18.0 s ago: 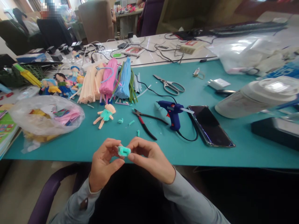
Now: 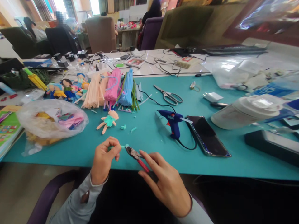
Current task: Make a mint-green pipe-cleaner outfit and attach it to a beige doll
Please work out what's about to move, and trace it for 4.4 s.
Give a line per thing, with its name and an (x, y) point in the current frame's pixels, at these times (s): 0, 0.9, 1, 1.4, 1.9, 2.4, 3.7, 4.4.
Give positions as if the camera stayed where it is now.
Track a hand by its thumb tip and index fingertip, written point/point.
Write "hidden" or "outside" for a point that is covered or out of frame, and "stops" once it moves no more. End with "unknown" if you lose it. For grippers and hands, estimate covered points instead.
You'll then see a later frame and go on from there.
mint-green pipe-cleaner coil: hidden (106, 148) (106, 148) (116, 157) (158, 193) hidden (138, 188) hidden
short mint-green pipe-cleaner piece: (124, 147) (119, 144) (120, 144) (132, 160) (184, 215) (227, 221) (153, 203) (119, 158)
red-and-black cutting pliers: (139, 160) outside outside (240, 219) outside outside (145, 130) (144, 128)
left hand: (121, 144)/(118, 151) (117, 143)/(114, 147) (117, 144)/(114, 147) (128, 156)/(125, 160) (178, 205)/(169, 205) (220, 211)/(200, 202) (151, 196)/(144, 195) (118, 156)/(115, 159)

